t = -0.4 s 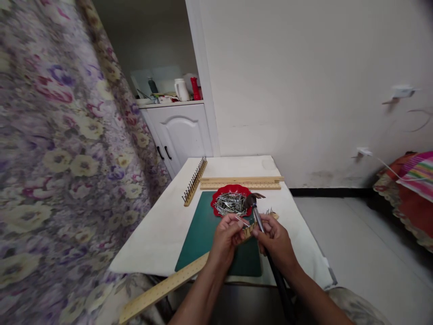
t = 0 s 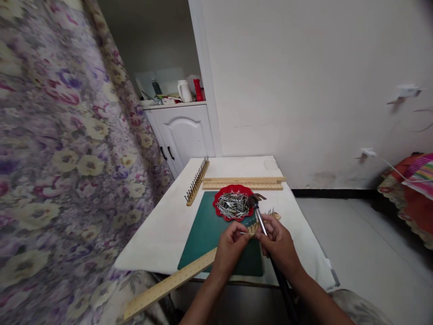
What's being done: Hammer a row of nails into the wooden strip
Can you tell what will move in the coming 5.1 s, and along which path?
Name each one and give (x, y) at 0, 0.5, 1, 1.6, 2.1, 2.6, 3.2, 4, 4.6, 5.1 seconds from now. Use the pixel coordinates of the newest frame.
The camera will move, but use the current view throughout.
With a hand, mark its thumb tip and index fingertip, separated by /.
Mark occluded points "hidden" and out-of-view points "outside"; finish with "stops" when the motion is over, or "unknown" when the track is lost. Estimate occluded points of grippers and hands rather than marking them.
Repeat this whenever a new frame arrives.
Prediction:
claw hammer: (265, 235) (262, 238) (265, 237) (261, 239) (257, 252) (258, 251) (259, 249) (264, 233) stops
long wooden strip: (204, 261) (204, 261) (204, 261) (204, 261) (204, 261) (204, 261) (204, 261) (193, 263) (203, 253) (203, 253)
metal nail: (246, 233) (238, 234) (238, 235) (239, 234) hidden hidden hidden hidden hidden hidden
left hand: (250, 235)/(248, 235) (236, 236)/(238, 238) (237, 232)/(237, 235) (236, 233)/(238, 236) (237, 235)/(238, 238) (237, 235)/(238, 238) (237, 234)/(239, 237) (229, 251)/(230, 243) (224, 214)/(228, 217) (228, 207)/(228, 209)
right hand: (256, 231)/(258, 219) (255, 233)/(255, 223) (257, 232)/(258, 221) (255, 239)/(253, 227) (253, 257)/(244, 241) (255, 256)/(246, 239) (255, 251)/(248, 237) (257, 231)/(256, 223) stops

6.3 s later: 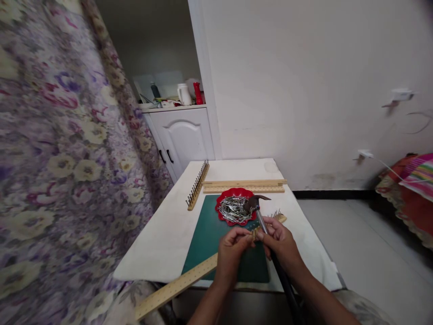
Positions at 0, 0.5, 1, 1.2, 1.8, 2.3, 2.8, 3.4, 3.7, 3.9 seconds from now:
claw hammer: (267, 234) (269, 234) (269, 237) (270, 238) (270, 240) (272, 248) (270, 258) (271, 257) (272, 255) (270, 260)
metal nail: (253, 235) (238, 233) (245, 238) (245, 238) (246, 239) (247, 239) (246, 239) (246, 239) (246, 240) hidden
left hand: (252, 236)/(251, 236) (238, 234)/(239, 236) (243, 239)/(246, 243) (245, 239)/(247, 243) (244, 238)/(247, 243) (245, 239)/(247, 243) (245, 239)/(245, 246) stops
right hand: (258, 232)/(258, 221) (261, 231)/(260, 221) (262, 233)/(261, 222) (262, 234)/(261, 224) (262, 237)/(261, 226) (265, 248)/(260, 237) (266, 262)/(257, 249) (265, 260)/(257, 247) (267, 257)/(258, 244) (266, 263)/(257, 251)

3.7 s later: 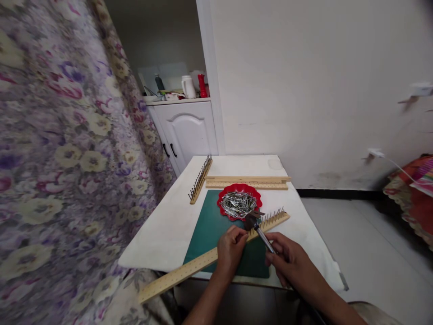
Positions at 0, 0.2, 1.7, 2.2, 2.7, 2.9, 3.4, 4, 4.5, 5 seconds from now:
claw hammer: (273, 251) (271, 256) (273, 236) (272, 235) (267, 235) (266, 233) (264, 234) (268, 233) (267, 232) (262, 235)
left hand: (245, 235)/(247, 240) (245, 235)/(246, 242) (238, 211)/(237, 213) (237, 211)/(237, 212) (231, 211)/(232, 213) (230, 212)/(231, 215) (238, 209)/(237, 213) (239, 226)/(241, 226) (240, 230)/(243, 227) (240, 232)/(240, 231)
right hand: (267, 253)/(259, 240) (266, 259)/(257, 247) (266, 234)/(263, 227) (265, 233)/(262, 226) (260, 231)/(258, 224) (259, 231)/(256, 224) (257, 230)/(254, 223) (256, 228)/(259, 215) (258, 229)/(260, 217) (254, 231)/(255, 221)

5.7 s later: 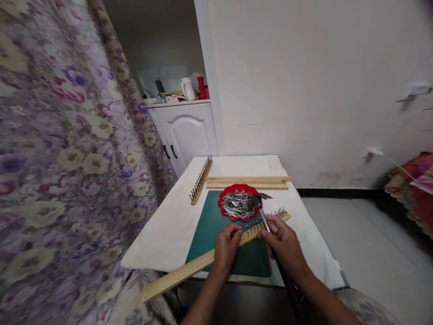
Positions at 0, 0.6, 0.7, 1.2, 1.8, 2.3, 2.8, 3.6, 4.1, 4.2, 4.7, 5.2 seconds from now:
claw hammer: (269, 233) (265, 249) (264, 250) (265, 250) (265, 249) (263, 252) (265, 246) (280, 229) (277, 228) (276, 227) (276, 230) (276, 234)
left hand: (241, 231)/(243, 234) (242, 233)/(244, 235) (242, 233)/(244, 235) (241, 233)/(243, 236) (242, 234)/(243, 238) (241, 233)/(243, 238) (241, 234)/(243, 236) (238, 246)/(237, 238) (238, 213)/(240, 217) (240, 212)/(241, 215) (235, 211)/(239, 213) (244, 231)/(244, 235)
right hand: (261, 230)/(260, 219) (259, 252)/(252, 239) (259, 254)/(251, 241) (260, 253)/(251, 238) (259, 252)/(252, 237) (259, 254)/(250, 241) (260, 247)/(254, 234) (273, 226)/(271, 217) (270, 224)/(268, 217) (269, 223)/(268, 217) (269, 226)/(266, 218) (268, 231)/(266, 221)

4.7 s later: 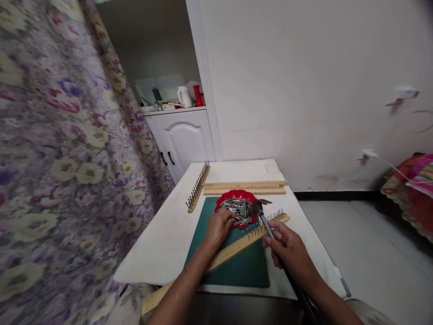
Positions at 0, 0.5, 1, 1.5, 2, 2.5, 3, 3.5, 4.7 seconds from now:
claw hammer: (273, 238) (273, 243) (273, 244) (273, 249) (270, 260) (269, 261) (269, 261) (278, 239) (271, 239)
left hand: (232, 219)/(236, 221) (241, 240)/(242, 244) (244, 240)/(245, 243) (244, 240)/(246, 245) (244, 241)/(244, 248) (244, 240)/(244, 248) (244, 240)/(244, 248) (228, 235)/(232, 239) (228, 212)/(231, 214)
right hand: (265, 235)/(263, 226) (265, 240)/(263, 229) (265, 242)/(263, 232) (266, 248)/(261, 237) (265, 263)/(255, 247) (265, 264)/(254, 249) (263, 263)/(254, 248) (270, 234)/(268, 227) (263, 236)/(260, 228)

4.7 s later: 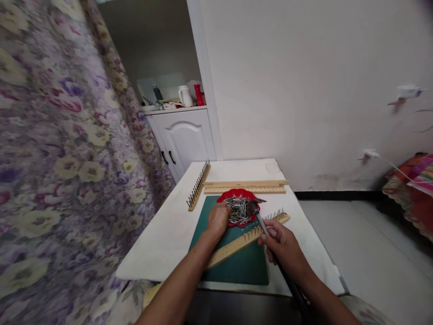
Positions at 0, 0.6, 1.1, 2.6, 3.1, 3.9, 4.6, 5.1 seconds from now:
claw hammer: (269, 237) (265, 238) (258, 247) (267, 239) (260, 258) (260, 259) (266, 239) (264, 238)
metal nail: hidden (245, 234) (244, 247) (239, 237) hidden hidden hidden hidden
left hand: (228, 210)/(230, 213) (243, 234)/(246, 236) (243, 249)/(245, 255) (237, 236)/(241, 238) (238, 237)/(239, 243) (239, 237)/(239, 243) (227, 226)/(231, 228) (227, 211)/(227, 213)
right hand: (261, 234)/(259, 226) (253, 232)/(256, 218) (246, 244)/(248, 227) (257, 233)/(257, 221) (251, 256)/(246, 242) (253, 258)/(246, 243) (259, 234)/(258, 226) (257, 235)/(255, 227)

